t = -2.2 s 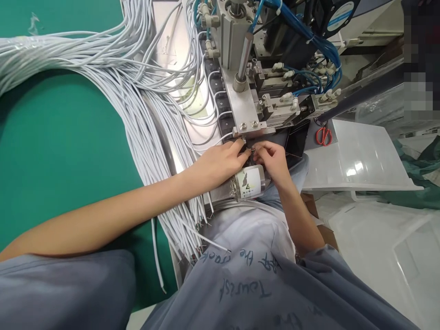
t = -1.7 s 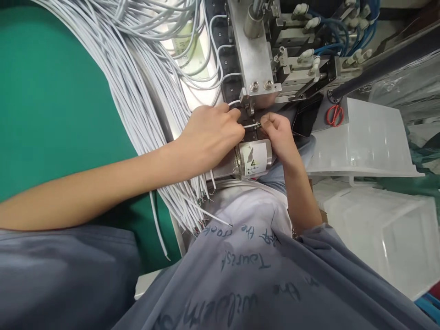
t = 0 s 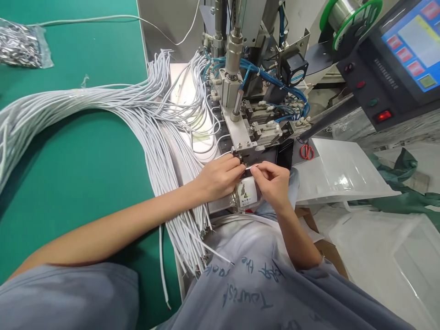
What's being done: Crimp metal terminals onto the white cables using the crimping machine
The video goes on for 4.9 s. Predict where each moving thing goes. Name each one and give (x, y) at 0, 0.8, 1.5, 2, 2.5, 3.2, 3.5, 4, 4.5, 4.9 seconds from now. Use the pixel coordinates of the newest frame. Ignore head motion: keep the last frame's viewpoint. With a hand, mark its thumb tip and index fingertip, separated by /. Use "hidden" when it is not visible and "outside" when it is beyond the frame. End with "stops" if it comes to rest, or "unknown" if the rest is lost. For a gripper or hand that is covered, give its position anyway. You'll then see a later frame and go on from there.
white cable: (247, 168) (247, 169) (244, 166) (244, 165) (244, 165) (237, 166) (230, 156) (221, 138) stops
white cable: hidden hidden hidden hidden hidden hidden (231, 194) (220, 207) (243, 196) (250, 168)
left hand: (243, 171)/(242, 174) (243, 170)/(244, 172) (232, 170)/(241, 168) (233, 171)/(242, 168) (234, 171)/(240, 167) (220, 171)/(221, 177) (215, 163)/(219, 164) (244, 174)/(236, 180) (257, 188)/(260, 180) (245, 169)/(249, 172)
right hand: (252, 168)/(250, 176) (251, 165)/(249, 172) (248, 163)/(248, 167) (249, 166)/(250, 168) (248, 164)/(248, 168) (258, 157)/(262, 165) (238, 201)/(236, 198) (216, 211)/(212, 211) (231, 194)/(229, 196) (254, 169)/(258, 162)

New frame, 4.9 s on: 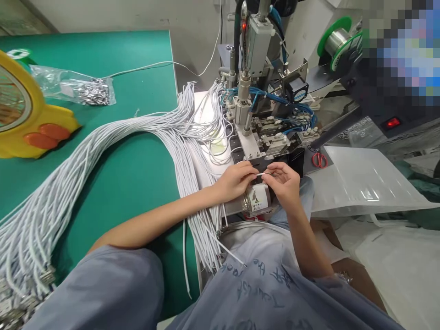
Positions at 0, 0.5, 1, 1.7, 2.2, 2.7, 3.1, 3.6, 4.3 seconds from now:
white cable: (260, 174) (259, 171) (256, 171) (256, 173) (255, 172) (255, 174) (254, 174) (254, 173) (240, 165)
left hand: (255, 175)/(259, 178) (255, 173)/(259, 177) (254, 172)/(254, 175) (255, 175)/(254, 178) (249, 176)/(249, 179) (242, 179)/(252, 176) (245, 179)/(252, 174) (246, 178)/(252, 174) (229, 172)/(233, 172)
right hand: (263, 175)/(267, 169) (261, 172)/(257, 171) (260, 170)/(258, 177) (260, 171)/(257, 175) (263, 172)/(260, 172) (259, 171)/(260, 175) (258, 172)/(259, 174) (257, 171)/(259, 173) (241, 210)/(239, 208)

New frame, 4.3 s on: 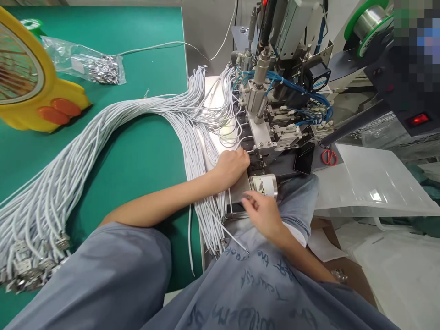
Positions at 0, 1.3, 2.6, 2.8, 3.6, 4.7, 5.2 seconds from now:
white cable: (248, 154) (244, 138) hidden hidden hidden hidden hidden
white cable: (230, 196) (267, 165) (265, 162) stops
left hand: (236, 159)/(240, 160) (264, 164)/(266, 167) (261, 166)/(260, 167) (251, 166)/(256, 165) (253, 168)/(261, 163) stops
right hand: (246, 198)/(244, 196) (270, 163)/(268, 165) (270, 161)/(267, 162) (271, 161)/(267, 162) (267, 162)/(266, 165) (269, 163)/(269, 168) (268, 160)/(267, 164)

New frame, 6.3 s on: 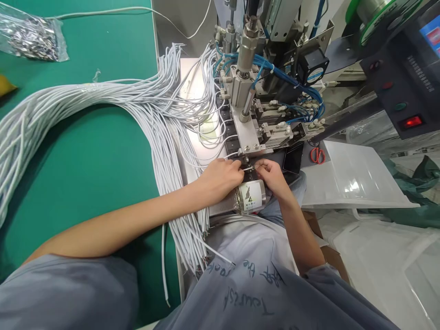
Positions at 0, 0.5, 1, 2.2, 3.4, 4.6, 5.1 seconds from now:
white cable: (247, 170) (246, 169) (246, 169) (223, 161) hidden hidden hidden
white cable: hidden hidden hidden (225, 214) (254, 170) stops
left hand: (231, 174)/(233, 177) (229, 176)/(229, 181) (229, 175)/(229, 179) (257, 189)/(251, 191) (249, 170)/(253, 172) (246, 169)/(252, 173) (250, 171)/(252, 174)
right hand: (254, 166)/(254, 168) (256, 172)/(247, 170) (258, 163)/(259, 169) (230, 215)/(228, 219) (259, 168)/(251, 169) (258, 170)/(255, 174) (257, 167)/(253, 172)

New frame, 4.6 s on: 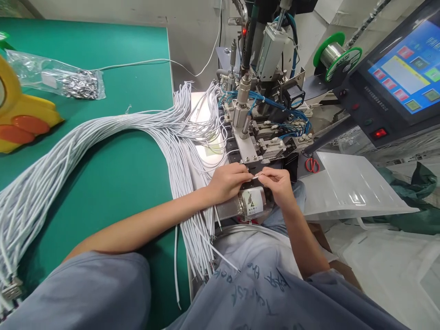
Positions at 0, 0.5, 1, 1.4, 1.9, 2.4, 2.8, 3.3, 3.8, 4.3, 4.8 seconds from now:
white cable: (254, 178) (253, 178) (252, 177) (252, 177) (251, 178) (248, 179) (245, 179) (226, 174) stops
bunch of white cables: (208, 115) (208, 115) (208, 115) (208, 115) (208, 115) (208, 115) (208, 115) (204, 118) (206, 110) (204, 103) (182, 85)
left hand: (248, 176)/(253, 180) (251, 179)/(253, 182) (245, 179)/(244, 181) (241, 182)/(248, 179) (242, 183)/(246, 181) (232, 184)/(231, 189) (230, 183)/(231, 187) (211, 136)/(207, 124) (214, 119)/(208, 100) (207, 111)/(207, 99) (190, 88)/(188, 90)
right hand: (258, 177)/(255, 181) (257, 175)/(254, 180) (256, 175)/(256, 178) (255, 174)/(256, 179) (253, 173)/(256, 179) (256, 172)/(259, 179) (263, 170)/(265, 179) (247, 192)/(245, 197) stops

